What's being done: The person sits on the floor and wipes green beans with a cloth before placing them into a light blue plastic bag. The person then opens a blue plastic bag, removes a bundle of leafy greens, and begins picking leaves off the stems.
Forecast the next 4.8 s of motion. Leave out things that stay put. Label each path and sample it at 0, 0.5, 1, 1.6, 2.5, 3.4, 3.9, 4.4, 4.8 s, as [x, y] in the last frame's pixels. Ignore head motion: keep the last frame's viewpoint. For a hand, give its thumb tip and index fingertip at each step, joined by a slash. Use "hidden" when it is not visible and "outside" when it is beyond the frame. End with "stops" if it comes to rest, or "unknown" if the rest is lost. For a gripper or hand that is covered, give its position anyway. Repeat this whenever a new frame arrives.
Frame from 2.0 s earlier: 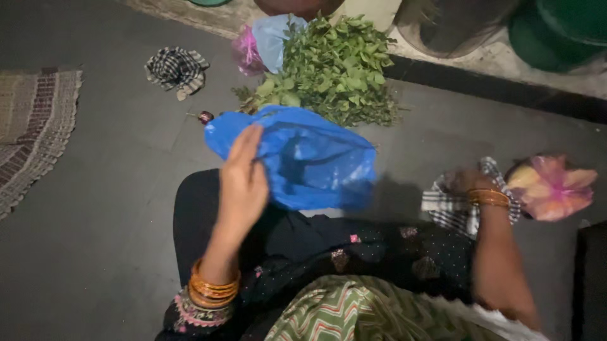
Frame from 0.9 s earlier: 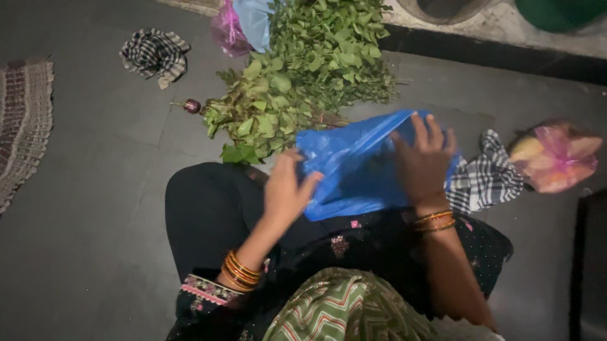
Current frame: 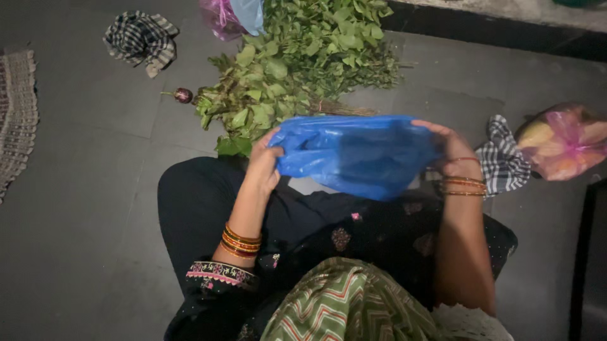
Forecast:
blue plastic bag: [356, 154] [342, 153] [347, 160] [346, 150] [342, 133] [350, 151] stops
long leafy branch: hidden hidden hidden hidden hidden hidden hidden [310, 45] [333, 26]
left hand: [286, 153]/[288, 127] [295, 162]/[275, 121] [311, 174]/[332, 148] [330, 168]/[325, 129] [306, 157]/[296, 135] [292, 110]/[293, 80] [290, 90]/[286, 76] [293, 113]/[292, 114] [295, 104]/[293, 89]
right hand: [434, 127]/[416, 124] [394, 167]/[402, 123] [368, 163]/[359, 138] [380, 165]/[375, 156] [295, 188]/[301, 182] [310, 150]/[306, 150] [288, 57]/[277, 48] [312, 28]/[308, 24] outside

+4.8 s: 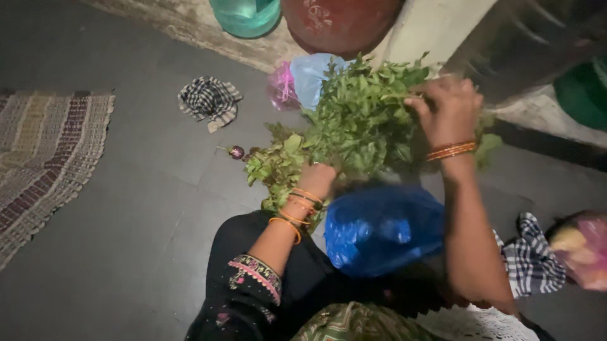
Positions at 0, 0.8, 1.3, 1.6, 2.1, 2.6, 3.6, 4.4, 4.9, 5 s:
long leafy branch: [389, 128] [345, 181] [344, 208] [350, 211] [357, 205] [346, 203] [327, 179] [348, 183] [361, 203] [360, 203]
left hand: [339, 180]/[339, 166] [322, 181]/[324, 181] [331, 200]/[334, 200] [344, 212]/[341, 211] [352, 213]/[349, 212] [361, 229]/[357, 226] [285, 181]/[281, 182] [301, 191]/[298, 188] [333, 230]/[336, 222] [332, 229]/[335, 224]
right hand: [409, 104]/[416, 91] [324, 219]/[319, 208] [392, 195]/[388, 188] [361, 206]/[361, 200] [383, 199]/[382, 199] [450, 188]/[444, 186] [423, 204]/[421, 202] [401, 188]/[402, 182] [386, 192]/[398, 171] [388, 191]/[399, 173]

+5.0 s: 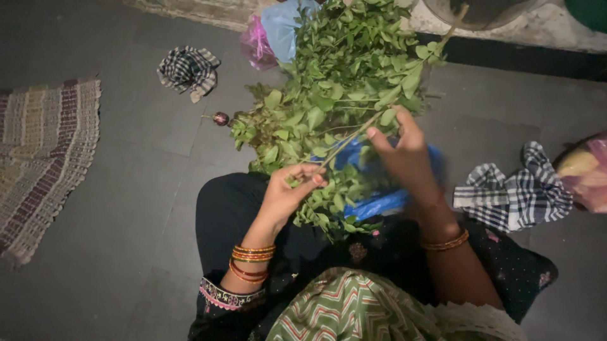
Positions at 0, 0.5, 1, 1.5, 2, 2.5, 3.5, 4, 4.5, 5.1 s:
long leafy branch: [343, 147] [340, 155] [307, 158] [336, 167] [327, 168] [307, 184] [329, 209] [293, 193] [309, 199] [305, 194]
left hand: [319, 179]/[321, 173] [315, 189]/[318, 191] [270, 187]/[277, 192] [299, 186]/[304, 197] [291, 193]/[295, 202] [280, 205]/[286, 213] [292, 231]/[300, 243] [264, 225]/[270, 235] [283, 225]/[289, 234] [275, 224]/[281, 234]
right hand: [369, 130]/[381, 108] [386, 131]/[384, 123] [406, 141]/[406, 136] [374, 148]/[377, 101] [349, 153]/[353, 129] [352, 148]/[355, 147] [451, 98]/[446, 99] [397, 172]/[394, 140] [361, 130]/[360, 112] [445, 102]/[439, 107]

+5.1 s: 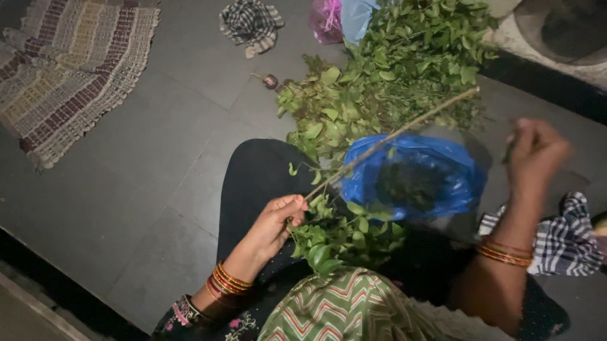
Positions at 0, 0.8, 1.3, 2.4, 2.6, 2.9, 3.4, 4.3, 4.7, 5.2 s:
long leafy branch: [340, 177] [360, 175] [366, 175] [378, 161] [362, 150] [390, 177] [391, 167] [379, 162] [320, 141] [366, 140]
left hand: [302, 198]/[304, 209] [330, 194]/[335, 204] [336, 193]/[342, 205] [347, 169]/[353, 176] [333, 165]/[339, 174] [357, 177]/[359, 192] [355, 178]/[355, 190] [342, 172]/[346, 184] [297, 119]/[311, 122] [360, 147]/[371, 145]
right hand: [515, 124]/[506, 127] [436, 125]/[435, 123] [434, 134]/[432, 132] [423, 152]/[424, 151] [469, 147]/[475, 140] [426, 152]/[415, 153] [413, 149]/[409, 149] [425, 144]/[427, 127] [442, 136]/[450, 118] [357, 169]/[363, 142]

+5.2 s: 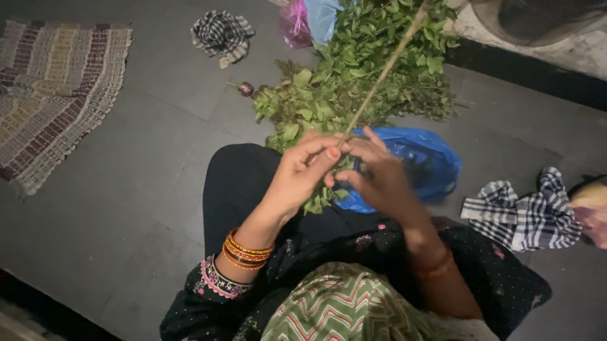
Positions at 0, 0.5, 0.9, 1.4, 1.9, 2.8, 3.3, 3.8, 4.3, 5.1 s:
long leafy branch: [341, 144] [334, 150] [345, 172] [309, 146] [331, 147] [378, 154] [380, 145] [384, 140] [394, 131] [439, 159]
left hand: [335, 152]/[347, 148] [335, 161]/[340, 147] [342, 176]/[347, 159] [305, 131]/[307, 125] [335, 136]/[332, 128] [370, 155]/[374, 147] [376, 150]/[376, 142] [368, 147]/[366, 140] [380, 134]/[383, 137] [431, 159]/[423, 156]
right hand: [336, 173]/[339, 146] [349, 154]/[344, 149] [387, 135]/[384, 145] [392, 143]/[398, 133] [344, 174]/[343, 150] [391, 163]/[391, 157] [388, 140]/[387, 130] [389, 145]/[387, 136] [389, 143]/[395, 136] [460, 145]/[448, 147]

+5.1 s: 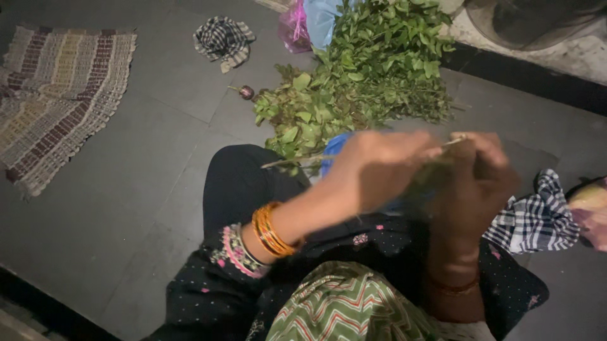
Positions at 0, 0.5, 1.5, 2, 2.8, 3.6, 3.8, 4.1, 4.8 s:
long leafy branch: [441, 156] [503, 135] [411, 166] [410, 170] [411, 152] [450, 151] [472, 157] [444, 162] [390, 179]
left hand: [433, 155]/[426, 153] [323, 131]/[329, 115] [326, 98]/[329, 97] [384, 165]/[395, 144] [385, 153]/[392, 140] [369, 146]/[372, 148] [331, 112]/[333, 120] [362, 126]/[366, 129] [383, 161]/[387, 161]
right hand: [462, 142]/[450, 144] [580, 142]/[577, 149] [440, 146]/[444, 125] [408, 155]/[403, 148] [399, 160]/[408, 152] [396, 163]/[389, 165] [427, 152]/[425, 159] [432, 154]/[434, 154] [430, 157]/[431, 153]

